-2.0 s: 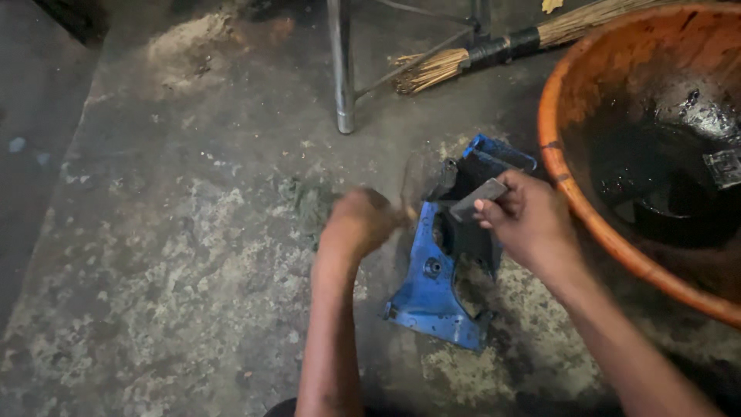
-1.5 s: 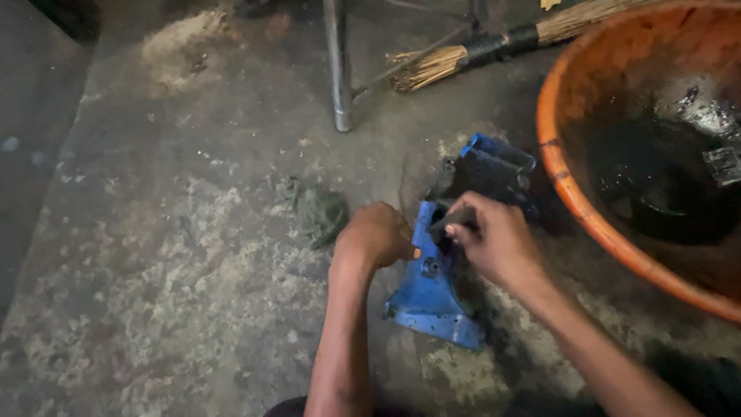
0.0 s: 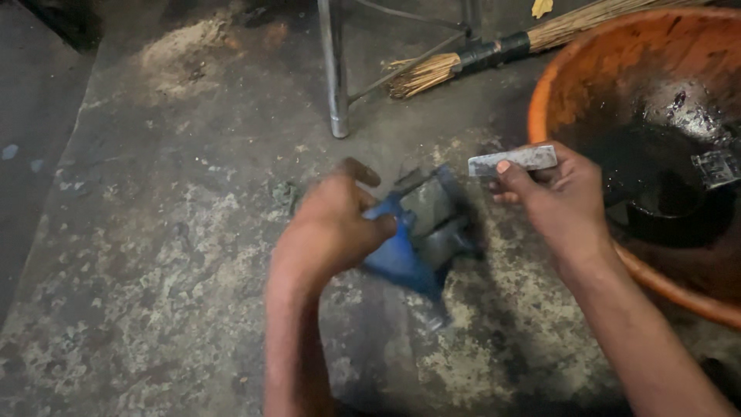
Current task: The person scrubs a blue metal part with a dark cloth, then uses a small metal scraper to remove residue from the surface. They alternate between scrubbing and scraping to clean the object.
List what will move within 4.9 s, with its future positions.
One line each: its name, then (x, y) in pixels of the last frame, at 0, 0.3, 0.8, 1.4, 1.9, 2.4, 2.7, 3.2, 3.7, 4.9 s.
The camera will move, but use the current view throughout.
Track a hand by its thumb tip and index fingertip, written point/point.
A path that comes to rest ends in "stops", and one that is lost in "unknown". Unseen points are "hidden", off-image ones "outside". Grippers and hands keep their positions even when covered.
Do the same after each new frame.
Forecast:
blue metal part: (415, 241) (415, 230) (406, 265) (409, 259) (420, 254) (421, 255) (429, 248) (423, 247) stops
small metal scraper: (512, 161) (498, 171) (473, 192) (476, 186) (452, 188) (458, 188) (467, 191) (489, 178) (497, 167) (488, 183)
left hand: (386, 221)/(368, 181) (380, 183)/(361, 186) (404, 223)/(393, 210) (412, 213)/(402, 202) (412, 210)/(404, 197) (420, 212)/(413, 197) (410, 203)/(402, 193) (415, 206)/(407, 198) stops
right hand: (502, 167)/(502, 160) (487, 178)/(491, 172) (465, 196)/(468, 192) (471, 189)/(480, 187) (450, 191)/(468, 187) (452, 195)/(471, 190) (454, 199)/(459, 190) (497, 185)/(493, 171) (498, 172)/(495, 162) (498, 182)/(495, 173)

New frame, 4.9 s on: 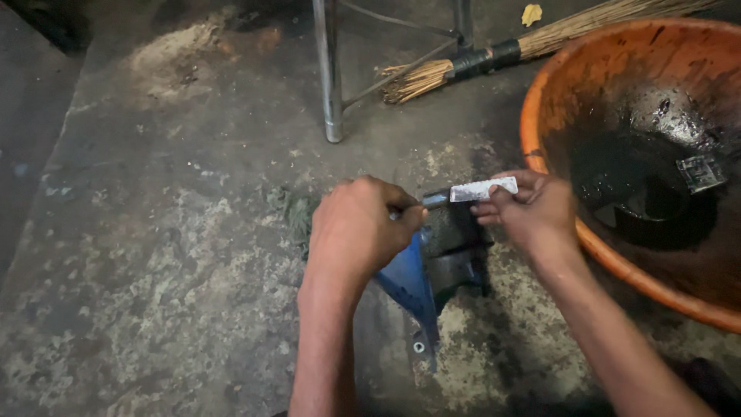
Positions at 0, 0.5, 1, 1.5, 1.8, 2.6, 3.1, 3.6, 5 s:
blue metal part: (425, 257) (431, 259) (429, 261) (426, 265) (424, 259) (432, 254) (432, 256) (436, 259) (443, 261)
small metal scraper: (484, 189) (470, 192) (468, 191) (465, 197) (513, 174) (480, 191) (479, 196) (474, 198) (475, 175)
left hand: (417, 216)/(409, 207) (420, 218)/(413, 204) (419, 220)/(416, 206) (420, 224)/(417, 210) (411, 217)/(406, 205) (419, 218)/(408, 204) (421, 221)/(410, 202) (425, 223)/(416, 205) (432, 221)/(422, 210)
right hand: (493, 188)/(491, 180) (479, 188)/(476, 182) (475, 188)/(470, 184) (464, 192)/(461, 182) (490, 175)/(486, 160) (479, 195)/(483, 194) (469, 199)/(475, 199) (474, 200)/(478, 201) (473, 180)/(482, 179)

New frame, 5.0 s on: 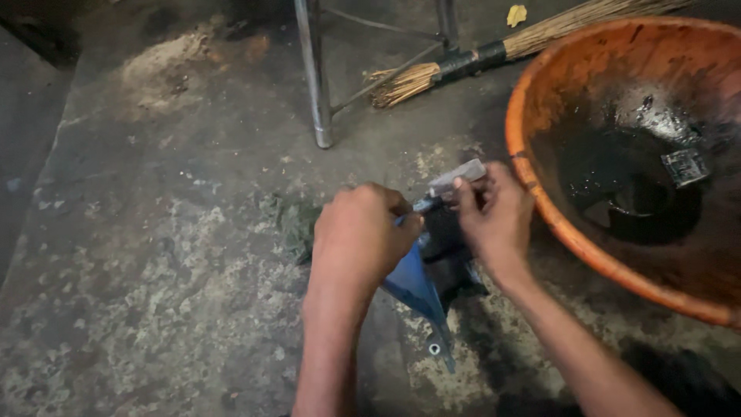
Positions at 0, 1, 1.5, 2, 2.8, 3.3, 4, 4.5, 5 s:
small metal scraper: (457, 177) (449, 187) (478, 170) (465, 182) (461, 185) (477, 187) (461, 197) (445, 201) (461, 185)
left hand: (414, 223)/(404, 213) (414, 229)/(406, 213) (410, 225)/(400, 212) (414, 227)/(405, 212) (412, 225)/(405, 212) (411, 223)/(402, 211) (414, 226)/(403, 213) (396, 214)/(385, 206) (397, 220)/(386, 210)
right hand: (456, 182)/(464, 180) (457, 183)/(467, 178) (476, 177)/(487, 177) (466, 181)/(471, 184) (461, 183)/(461, 182) (478, 187)/(484, 178) (455, 194)/(465, 195) (453, 195)/(449, 192) (452, 189)/(462, 190)

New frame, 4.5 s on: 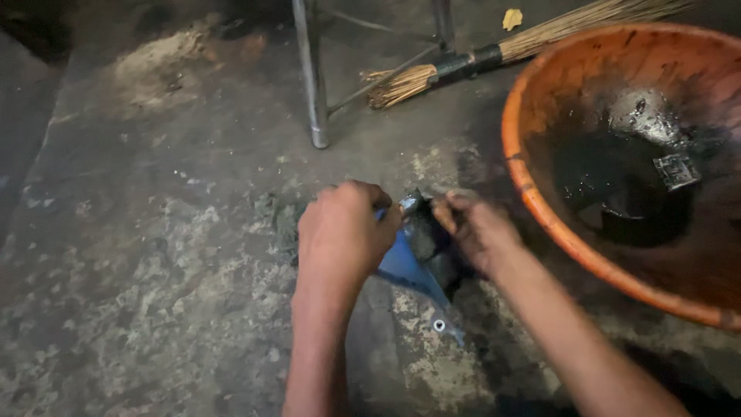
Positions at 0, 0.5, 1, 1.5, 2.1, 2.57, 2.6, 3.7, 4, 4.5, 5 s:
blue metal part: (416, 253) (417, 259) (423, 265) (421, 267) (425, 266) (424, 266) (425, 265) (425, 268) (425, 266) (423, 268) (422, 272)
small metal scraper: (442, 202) (459, 186) (447, 183) (442, 185) (445, 186) (449, 183) (451, 182) (471, 198) (460, 200) (458, 199) (451, 200)
left hand: (395, 213)/(384, 205) (396, 220)/(385, 209) (407, 227)/(397, 218) (414, 229)/(400, 213) (416, 228)/(403, 214) (416, 231)/(403, 217) (416, 232)/(403, 217) (418, 230)/(405, 219) (417, 228)/(405, 216) (416, 230)/(402, 218) (418, 232)/(404, 222)
right hand: (450, 195)/(446, 193) (449, 189)/(460, 191) (445, 188)/(454, 166) (445, 188)/(450, 170) (449, 190)/(452, 173) (449, 187)/(458, 167) (452, 188)/(461, 166) (460, 200)/(473, 197) (451, 204)/(473, 198) (453, 201)/(475, 198) (442, 205)/(465, 199)

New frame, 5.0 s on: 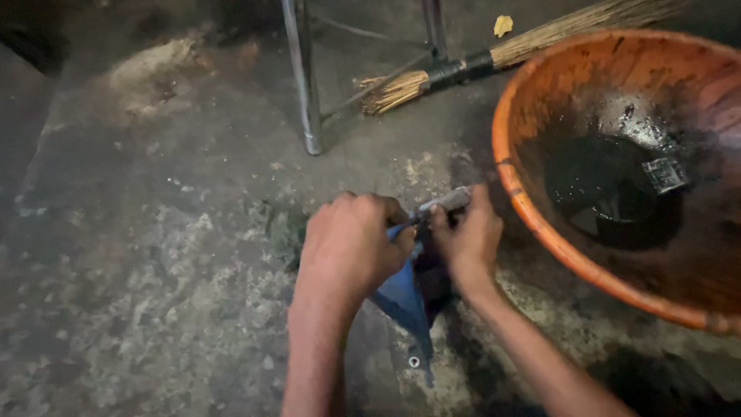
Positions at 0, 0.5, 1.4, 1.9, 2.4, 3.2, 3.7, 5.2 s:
blue metal part: (413, 276) (415, 272) (409, 273) (413, 269) (413, 276) (408, 260) (409, 270) (407, 276)
small metal scraper: (443, 204) (444, 206) (442, 200) (424, 214) (435, 209) (437, 199) (422, 205) (437, 203)
left hand: (409, 236)/(395, 226) (401, 233)/(391, 222) (402, 237)/(394, 221) (400, 235)/(389, 220) (405, 239)/(397, 228) (385, 223)/(376, 212) (394, 229)/(385, 219) (400, 236)/(390, 223)
right hand: (435, 209)/(457, 203) (437, 212)/(453, 203) (430, 207)/(446, 187) (424, 219)/(431, 207) (426, 212)/(437, 204) (435, 203)/(442, 195) (418, 206)/(439, 199) (429, 206)/(450, 195)

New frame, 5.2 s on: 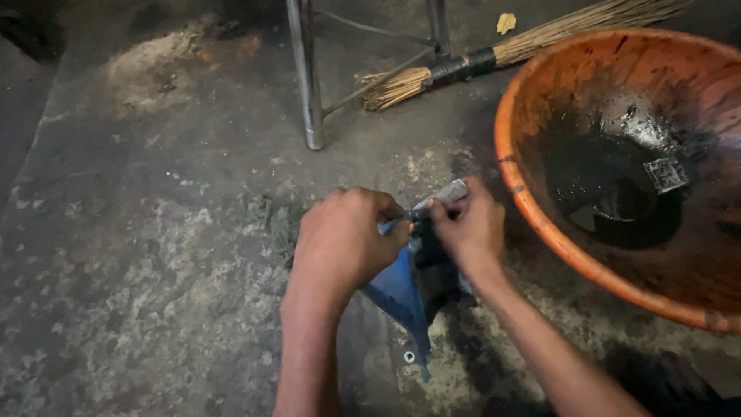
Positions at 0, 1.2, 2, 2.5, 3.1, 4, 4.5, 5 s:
blue metal part: (411, 271) (412, 258) (408, 263) (417, 263) (419, 263) (417, 265) (418, 266) (399, 256)
small metal scraper: (440, 198) (461, 184) (417, 214) (466, 183) (451, 195) (452, 198) (436, 207) (452, 194)
left hand: (404, 231)/(393, 218) (395, 220)/(382, 210) (398, 225)/(384, 214) (402, 227)/(389, 220) (408, 227)/(393, 219) (407, 229)/(396, 215) (408, 229)/(397, 216) (371, 221)/(362, 207)
right hand: (432, 201)/(453, 190) (458, 188)/(472, 175) (429, 229)/(425, 217) (457, 185)/(469, 182) (445, 200)/(447, 197) (441, 201)/(443, 199) (433, 213)/(437, 204) (450, 201)/(458, 182)

